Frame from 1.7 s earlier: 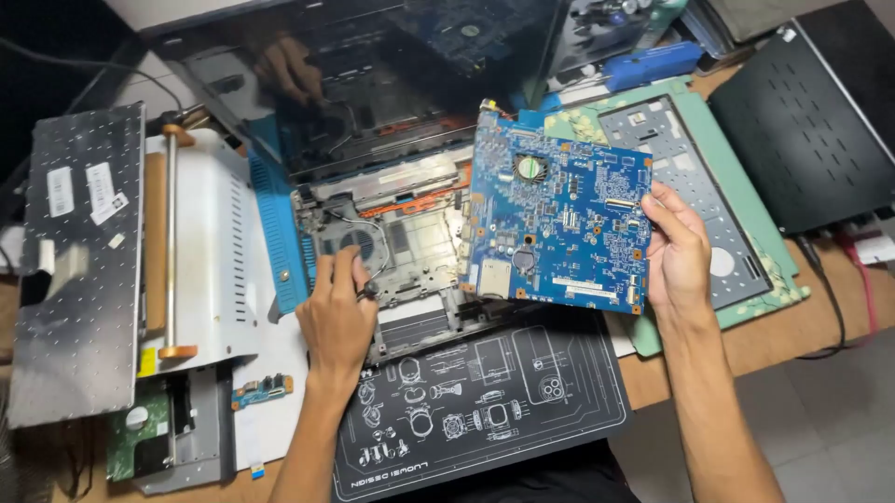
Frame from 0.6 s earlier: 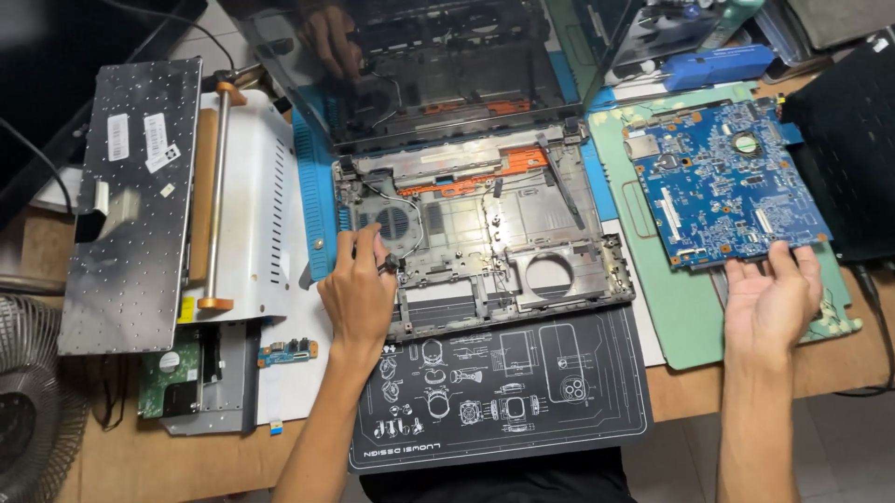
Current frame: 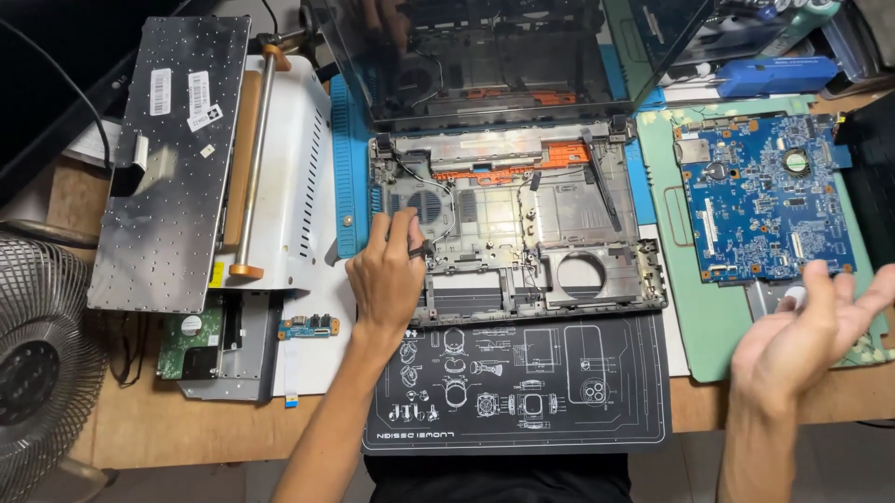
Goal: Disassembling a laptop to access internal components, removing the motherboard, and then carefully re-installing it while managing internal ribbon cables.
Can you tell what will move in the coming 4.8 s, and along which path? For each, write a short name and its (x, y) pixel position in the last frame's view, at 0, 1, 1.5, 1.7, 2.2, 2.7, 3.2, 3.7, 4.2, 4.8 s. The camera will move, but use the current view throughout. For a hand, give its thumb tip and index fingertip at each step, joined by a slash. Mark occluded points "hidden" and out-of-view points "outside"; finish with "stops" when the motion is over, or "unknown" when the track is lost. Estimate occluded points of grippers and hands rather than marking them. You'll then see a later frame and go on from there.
opened laptop chassis with screen: (503, 165) (503, 165) (503, 165) (503, 165) (503, 165) (503, 165) (507, 156) (514, 183) (517, 214) (521, 168)
black tweezers: (601, 186) (601, 186) (595, 171) (608, 149) (708, 105) hidden hidden hidden (710, 104) (710, 104)
black precision screwdriver: (421, 250) (407, 252) (422, 257) (422, 259) (415, 260) (407, 287) (388, 359) (343, 350) (345, 363) (323, 259)
left hand: (412, 222)/(415, 217) (411, 221)/(412, 218) (423, 229)/(424, 232) (424, 231)/(424, 234) (406, 240)/(417, 235) (392, 269)/(415, 255) (429, 342)/(398, 312) (362, 324)/(381, 318) (305, 309)/(365, 284) (316, 188)/(329, 155)
right hand: (814, 267)/outside (588, 292)/(593, 269) (600, 196)/(601, 168) (621, 182)/(621, 157) (752, 120)/(732, 104) (668, 78)/(685, 27) (637, 68)/(644, 28) (638, 94)/(652, 79) (620, 128)/(614, 109) (624, 114)/(629, 92)

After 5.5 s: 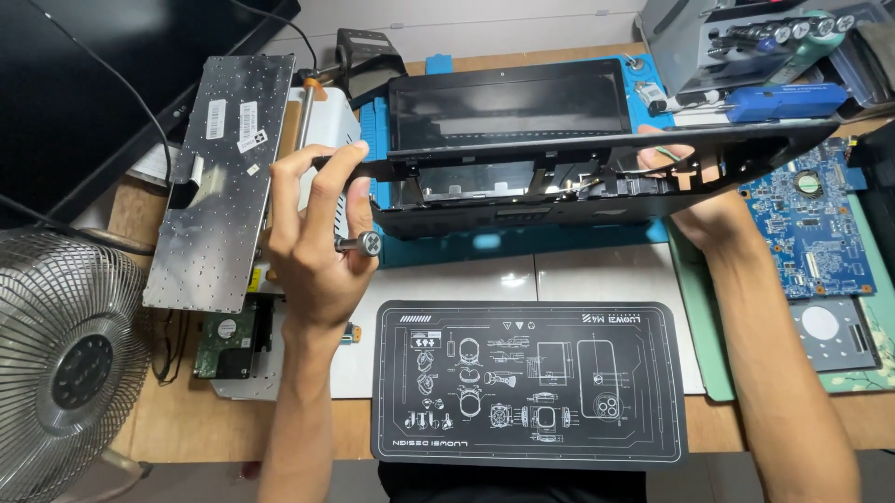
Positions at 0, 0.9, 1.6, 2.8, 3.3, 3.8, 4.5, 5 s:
opened laptop chassis with screen: (524, 179) (532, 177) (512, 168) (506, 175) stops
black precision screwdriver: (357, 245) (503, 285) (494, 287) stops
thin white antenna wire: hidden (589, 181) (566, 191) (559, 192) (558, 188) (556, 197) stops
left hand: (352, 178)/(360, 152) (514, 238)/(524, 217) (495, 245)/(514, 225) (481, 239)/(494, 227) (469, 239)/(492, 225) (467, 241)/(492, 226) (477, 240)/(494, 220) (476, 240)/(495, 220)
right hand: (650, 150)/(650, 122) (578, 213)/(611, 184) (571, 199)/(570, 196) (587, 213)/(597, 213) (569, 200)/(566, 187) (558, 213)/(582, 226) (564, 221)/(583, 225) (569, 237)/(582, 226)

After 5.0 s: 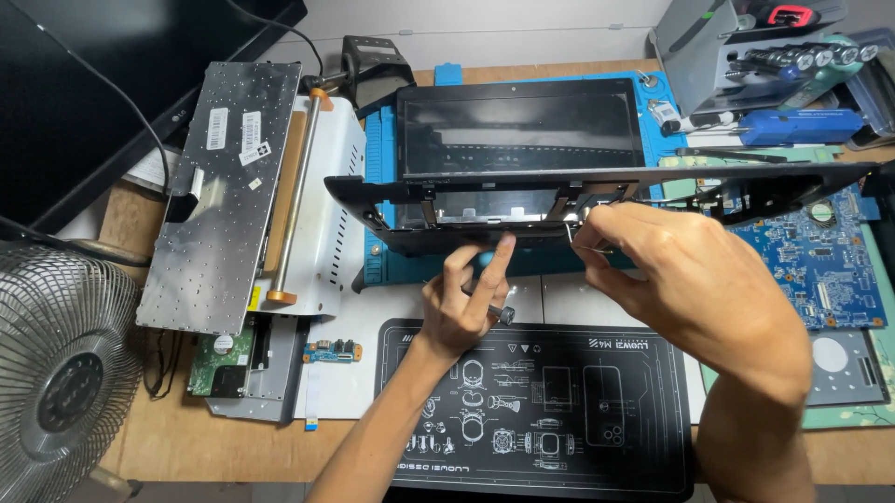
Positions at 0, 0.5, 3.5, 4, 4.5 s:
black precision screwdriver: (498, 312) (496, 312) (475, 304) stops
thin white antenna wire: (571, 231) (547, 231) (515, 259) stops
left hand: (486, 261)/(508, 245) (485, 259)/(505, 244) (472, 253)/(468, 242) (469, 251)/(468, 240) (472, 261)/(469, 243)
right hand: (587, 270)/(601, 258) (575, 281)/(573, 246) unknown

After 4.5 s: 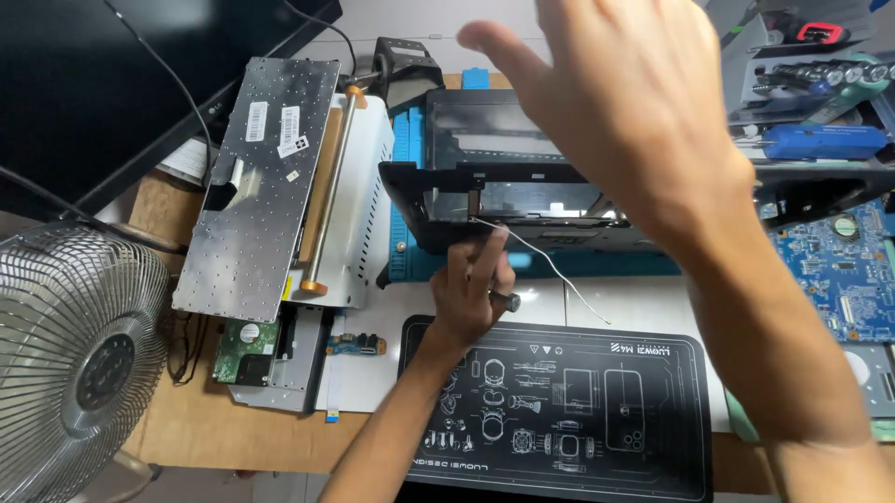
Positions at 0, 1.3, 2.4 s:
black precision screwdriver: (503, 299) (470, 287) (471, 299)
thin white antenna wire: (548, 258) (471, 226) (534, 264)
left hand: (501, 257)/(501, 239) (476, 252)/(454, 239) (468, 252)/(461, 237)
right hand: (481, 54)/(546, 38) (483, 235)/(486, 235) (619, 175)/(647, 126)

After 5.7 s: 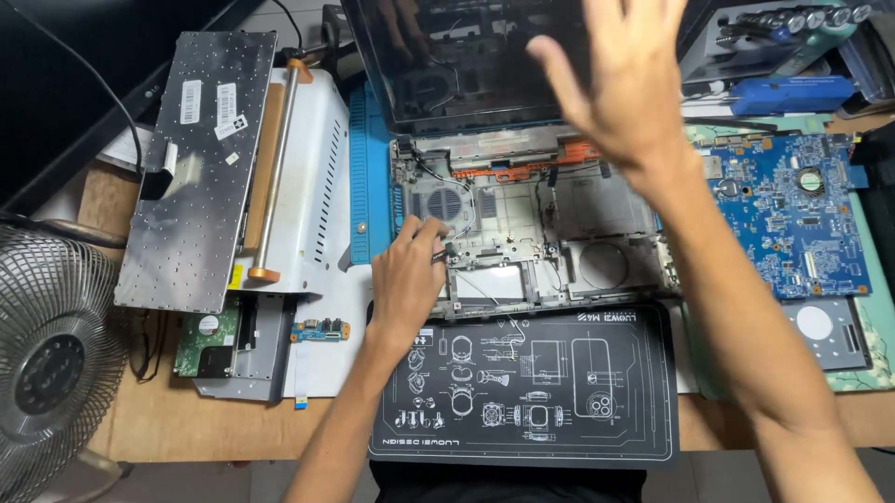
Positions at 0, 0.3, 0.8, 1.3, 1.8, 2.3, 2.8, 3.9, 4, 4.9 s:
black precision screwdriver: (442, 256) (447, 252) (455, 237) (525, 202) (497, 249) (489, 250) (485, 245) stops
thin white antenna wire: (492, 296) (492, 296) (492, 296) (492, 296) (492, 296) (492, 296) (471, 275) (459, 275) (457, 270) (454, 241)
left hand: (432, 248)/(443, 237) (438, 259)/(442, 240) (437, 259)/(446, 227) (435, 240)/(444, 221) (438, 246)/(447, 241) (439, 245)/(447, 244) (450, 244)/(445, 246) (454, 227)/(448, 236) (449, 230)/(444, 240) (449, 232)/(463, 225)

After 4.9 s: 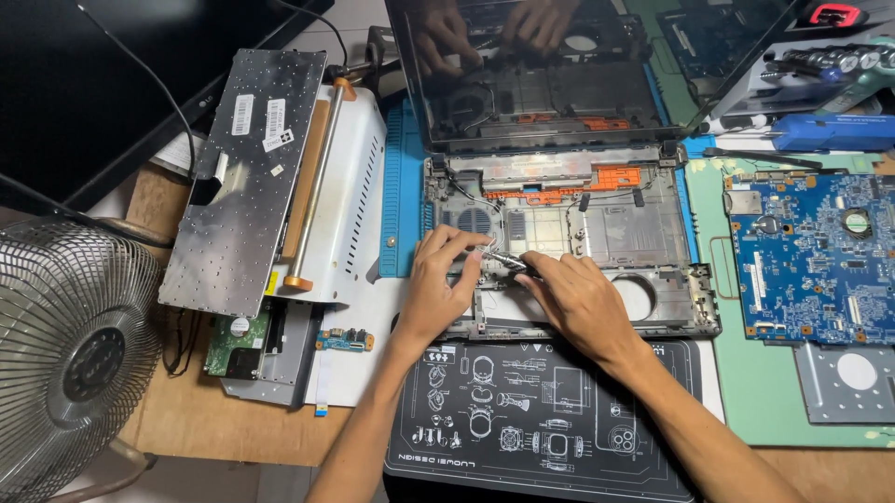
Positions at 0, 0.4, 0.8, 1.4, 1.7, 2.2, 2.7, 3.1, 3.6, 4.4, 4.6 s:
black precision screwdriver: (512, 261) (532, 254) (519, 276) (518, 276) (525, 274) (529, 276) (554, 261) (549, 262) stops
thin white antenna wire: (482, 265) (492, 248) (481, 223) (481, 229) (474, 230) (466, 223) (461, 246) (491, 251) (498, 249) stops
left hand: (476, 254)/(490, 248) (483, 261)/(486, 264) (471, 247)/(477, 250) (482, 260)/(483, 259) (479, 265)/(478, 270) (471, 253)/(472, 261) (453, 247)/(463, 225) (479, 255)/(485, 247) (488, 258)/(491, 258) stops
right hand: (526, 278)/(523, 262) (533, 270)/(536, 251) (524, 291)/(530, 277) (525, 291)/(533, 280) (529, 285)/(536, 275) (532, 288)/(542, 281) (549, 272)/(563, 276) (540, 269)/(546, 254) stops

